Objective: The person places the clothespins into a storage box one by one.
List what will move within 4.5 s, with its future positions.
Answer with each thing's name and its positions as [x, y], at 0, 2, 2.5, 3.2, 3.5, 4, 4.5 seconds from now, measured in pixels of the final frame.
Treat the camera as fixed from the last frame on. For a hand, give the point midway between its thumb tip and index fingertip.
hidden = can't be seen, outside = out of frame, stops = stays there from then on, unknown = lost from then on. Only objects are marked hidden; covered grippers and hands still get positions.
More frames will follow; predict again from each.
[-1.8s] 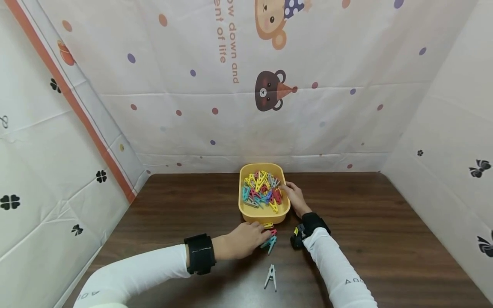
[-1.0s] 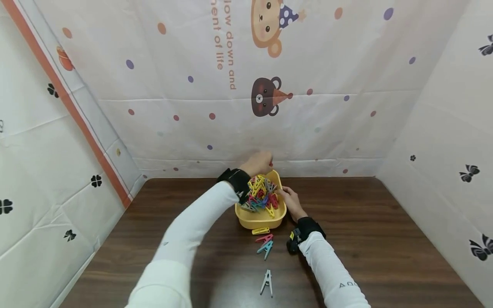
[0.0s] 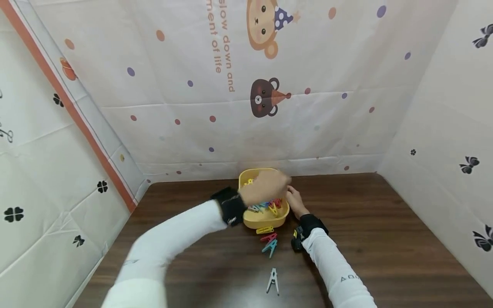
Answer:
red clothespin: [269, 238] [269, 238] [269, 238] [269, 235] [261, 243] [248, 258] [256, 222]

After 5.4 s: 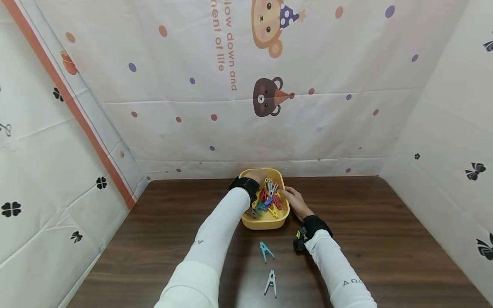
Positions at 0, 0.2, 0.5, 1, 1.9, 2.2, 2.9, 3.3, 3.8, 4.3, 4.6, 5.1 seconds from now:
teal clothespin: [266, 251] [266, 251] [266, 251] [266, 254] [269, 170] hidden hidden hidden hidden hidden hidden hidden
light grey clothespin: [271, 282] [271, 282] [271, 282] [271, 282] [271, 282] [271, 282] [271, 282] [271, 283] [272, 292] [262, 198] [251, 160] hidden
left hand: [260, 187] [262, 183] [263, 193] [265, 261] [269, 175] [261, 177] [272, 206] [272, 281] [274, 295] [259, 207] [254, 167] [257, 185]

